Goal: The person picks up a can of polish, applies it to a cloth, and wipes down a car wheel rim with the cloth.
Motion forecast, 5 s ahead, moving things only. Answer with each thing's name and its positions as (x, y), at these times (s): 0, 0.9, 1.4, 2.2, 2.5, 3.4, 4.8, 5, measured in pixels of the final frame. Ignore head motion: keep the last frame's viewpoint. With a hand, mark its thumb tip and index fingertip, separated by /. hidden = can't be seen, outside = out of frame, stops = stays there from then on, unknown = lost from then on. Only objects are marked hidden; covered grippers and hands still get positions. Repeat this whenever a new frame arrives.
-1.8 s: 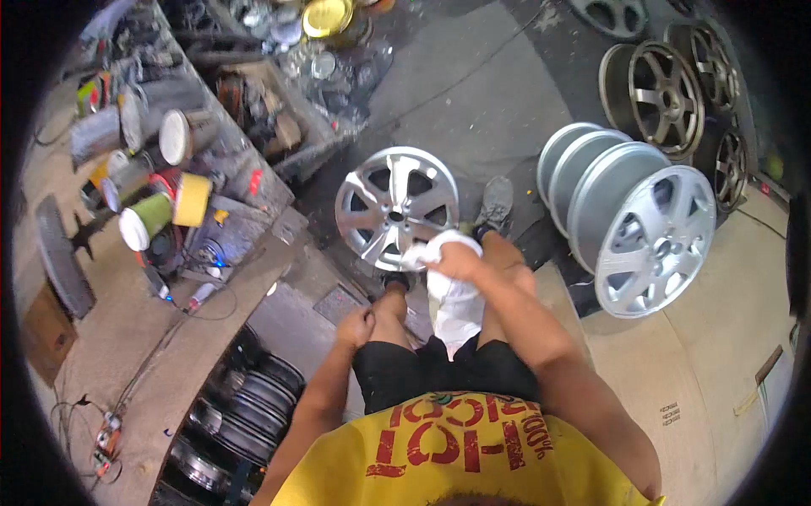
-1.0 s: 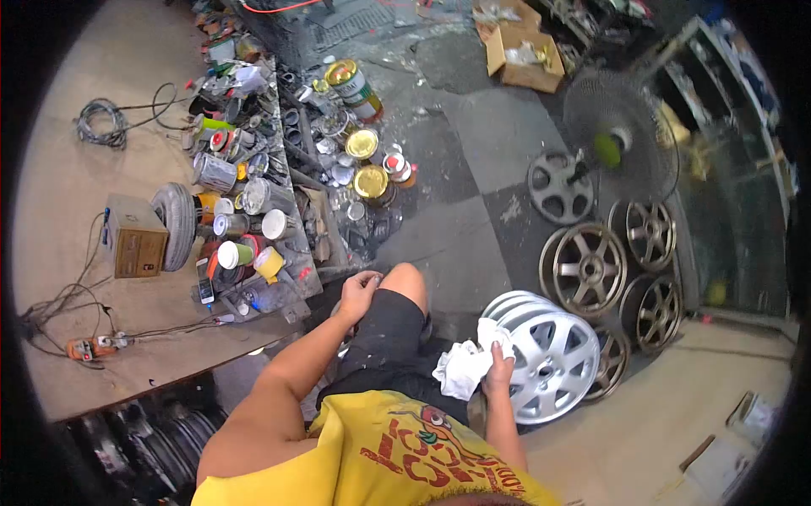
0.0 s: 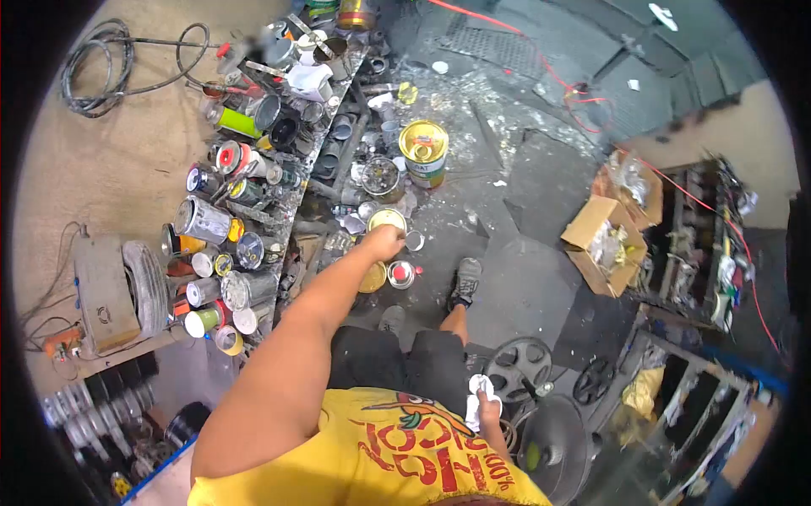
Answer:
white cloth: (480, 402) (530, 383) (518, 378) (492, 366) (444, 362) (365, 452) (263, 438) (286, 415)
green and white polish can with gold lid: (424, 153) (421, 154) (424, 195) (383, 358) (332, 400) (262, 441) (209, 379) (221, 373)
left hand: (401, 245)/(402, 239) (436, 154)/(426, 138) (444, 188)/(437, 185) (363, 409)/(352, 391) (314, 444)/(306, 434) (241, 464)/(241, 456) (195, 390)/(195, 387) (210, 380)/(210, 378)
right hand: (479, 391)/(478, 404) (509, 363)/(512, 374) (497, 371)/(499, 383) (477, 355)/(492, 355) (427, 352)/(441, 348) (358, 457)/(375, 458) (262, 433)/(270, 435) (288, 412)/(293, 414)

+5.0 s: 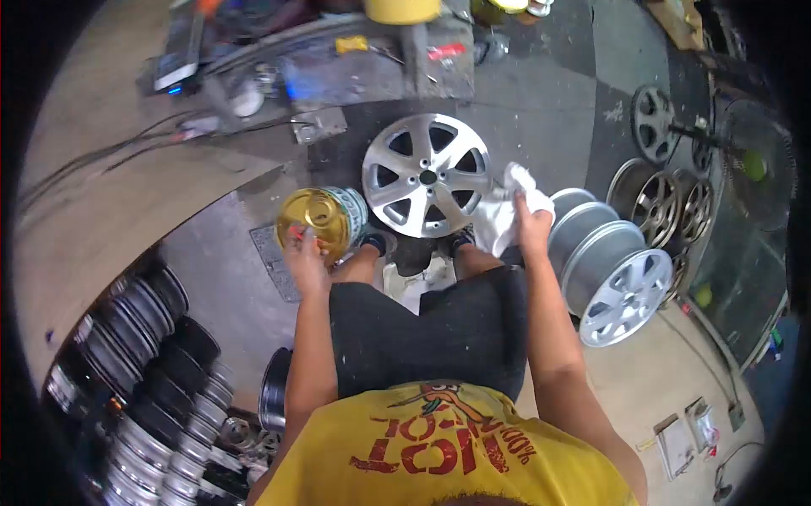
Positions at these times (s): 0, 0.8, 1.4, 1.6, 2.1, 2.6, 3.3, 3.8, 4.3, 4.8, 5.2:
white cloth: (507, 211) (514, 194) (427, 306) (420, 303) (408, 307) (399, 292) (439, 312) (435, 338) (477, 313) (454, 326) (385, 256)
green and white polish can with gold lid: (322, 223) (344, 221) (322, 281) (320, 284) (300, 286) (278, 265) (275, 232) (272, 240) stops
left hand: (312, 232)/(308, 228) (326, 231)/(319, 229) (332, 279)/(319, 277) (337, 285)/(329, 286) (327, 293)/(324, 297) (284, 261)/(275, 265) (268, 235)/(266, 235) (291, 281)/(277, 266) (446, 341)/(457, 325) (433, 325)/(447, 299) (398, 288)/(402, 278)
right hand: (517, 196)/(517, 201) (542, 193)/(538, 168) (375, 296)/(369, 280) (366, 286)/(366, 275) (355, 286)/(353, 277) (347, 273)/(339, 267) (387, 306)/(394, 296) (374, 349)/(373, 344) (507, 296)/(511, 295) (483, 370)/(498, 357) (402, 220)/(403, 215)

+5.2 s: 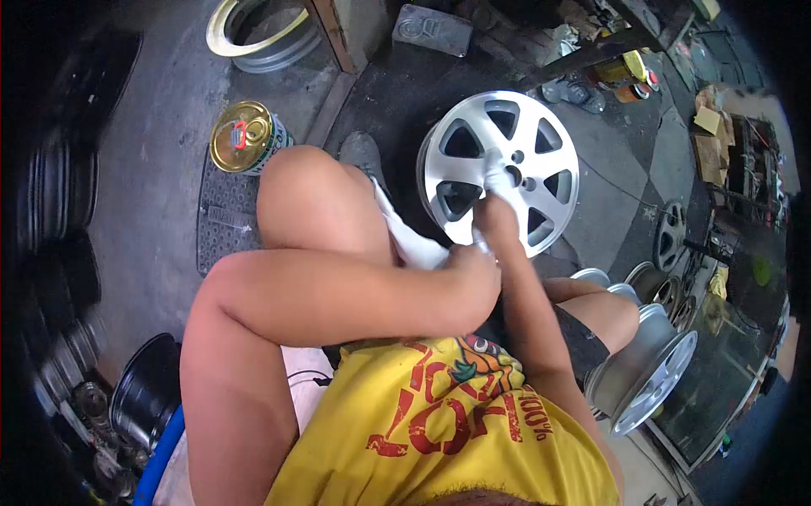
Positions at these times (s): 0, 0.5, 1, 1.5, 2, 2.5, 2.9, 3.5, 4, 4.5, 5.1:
left hand: (469, 299)/(476, 284) (442, 299)/(447, 287) (450, 300)/(453, 284) (460, 303)/(464, 280) (461, 306)/(464, 282) (448, 310)/(452, 290) (451, 307)/(456, 290) (445, 311)/(460, 291) (454, 302)/(461, 288) (451, 306)/(457, 296) (450, 309)/(458, 296)
right hand: (477, 205)/(478, 199) (439, 194)/(442, 160) (440, 198)/(443, 158) (434, 191)/(438, 177) (433, 196)/(436, 172) (434, 197)/(437, 173) (434, 191)/(438, 184) (435, 197)/(437, 174) (433, 197)/(435, 184) (433, 194)/(435, 188) (431, 195)/(434, 191)

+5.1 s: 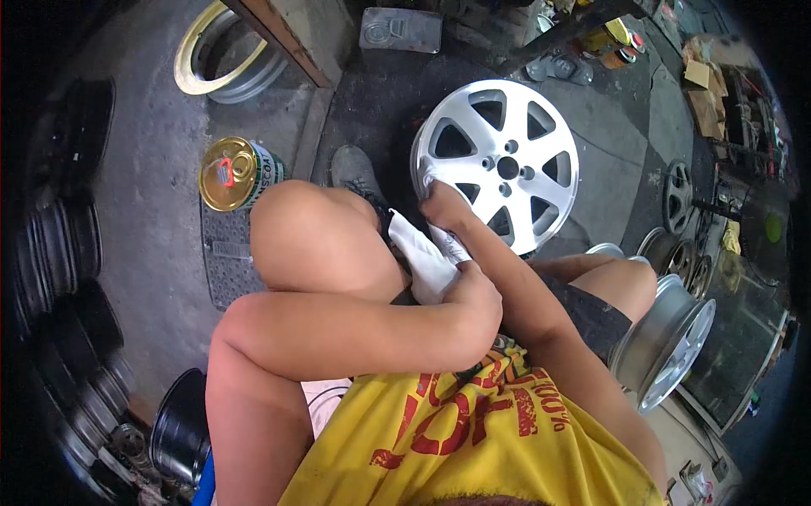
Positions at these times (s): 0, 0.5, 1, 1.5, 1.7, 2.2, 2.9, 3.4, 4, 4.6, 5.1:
white cloth: (430, 250) (427, 250) (428, 249) (441, 246) (442, 244) (442, 244) (479, 267) (477, 254) (467, 252) stops
left hand: (458, 323)/(465, 308) (456, 320)/(462, 304) (460, 319)/(462, 307) (467, 317)/(471, 309) (469, 316)/(471, 309) (470, 319)/(474, 309) (511, 347)/(521, 338) (512, 324)/(512, 317) (504, 320)/(504, 313) (504, 322)/(503, 315) (497, 322)/(496, 315)
right hand: (427, 202)/(430, 196) (424, 202)/(428, 193) (422, 206)/(428, 197) (441, 190)/(456, 200) (436, 195)/(448, 202) (446, 210)/(447, 200) (477, 249)/(481, 247) (489, 220)/(482, 192) (477, 218)/(478, 215) (484, 218)/(484, 211) (478, 223)/(479, 217)

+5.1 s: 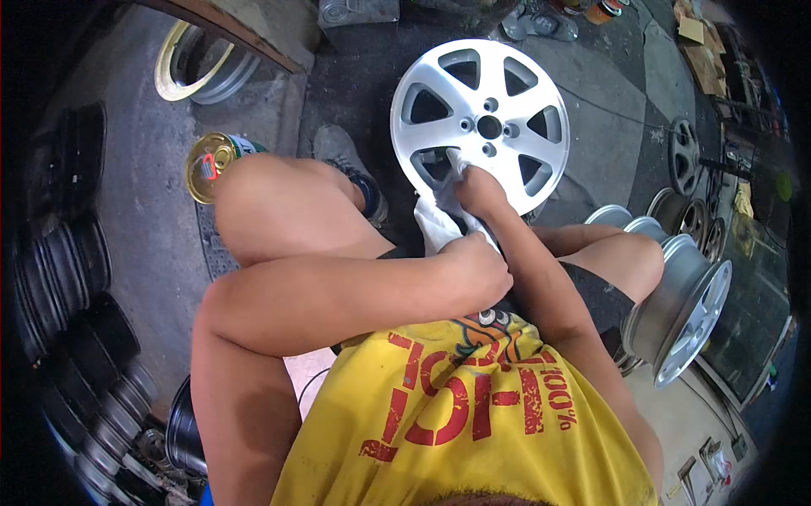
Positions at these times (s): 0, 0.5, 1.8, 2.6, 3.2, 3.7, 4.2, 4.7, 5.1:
white cloth: (444, 218) (455, 224) (541, 260) (518, 246) (511, 230) (587, 231) (465, 243) (446, 238) (447, 237)
silver seven-spoke wheel rim: (487, 126) (487, 126) (484, 128) (479, 125) (479, 133) (475, 143) stops
left hand: (481, 291)/(480, 283) (481, 300)/(489, 290) (513, 103)/(511, 92) (392, 58)/(382, 71) (396, 78)/(394, 91) (582, 274)/(570, 244) (472, 273)/(465, 256) (464, 262)/(459, 245) (469, 265)/(463, 246)
right hand: (460, 187)/(462, 181) (467, 184)/(473, 175) (562, 178)/(570, 182) (553, 189)/(548, 196) (523, 156)/(526, 155) (630, 127)/(627, 113) (455, 183)/(448, 160) (450, 186)/(446, 163) (451, 178)/(444, 153)

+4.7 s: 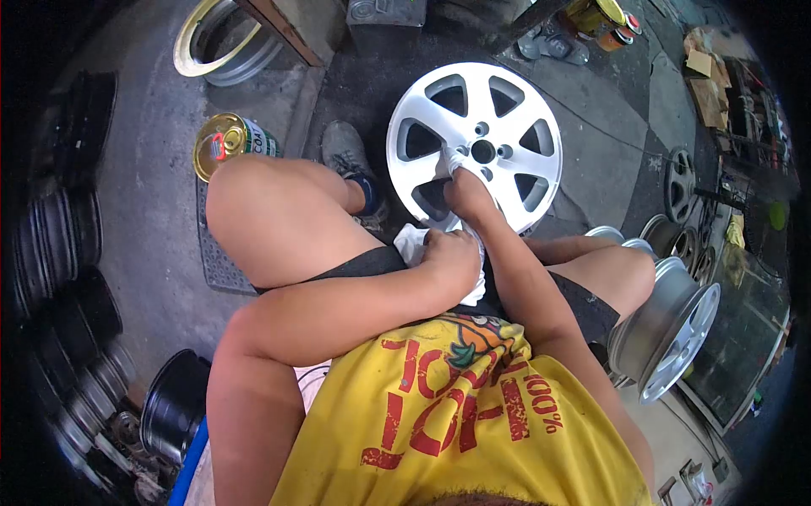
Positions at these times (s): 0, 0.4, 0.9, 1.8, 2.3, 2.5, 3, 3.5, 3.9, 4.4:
white cloth: (446, 238) (447, 237) (445, 233) (436, 229) (440, 232) (438, 234) (424, 233) (404, 218) (405, 221) (415, 232)
left hand: (463, 261)/(459, 244) (467, 264)/(462, 246) (469, 265)/(466, 247) (470, 267)/(466, 251) (477, 278)/(481, 255) (474, 272)/(476, 248) (460, 270)/(462, 251) (443, 246)/(439, 230) (446, 249)/(442, 231) (454, 271)/(455, 254)
right hand: (454, 189)/(451, 167) (455, 182)/(451, 157) (454, 182)/(451, 167) (444, 174)/(449, 157) (453, 176)/(457, 159) (450, 162)/(463, 164) (422, 174)/(432, 169) (404, 148)/(403, 136) (409, 150)/(407, 131) (411, 177)/(424, 174)

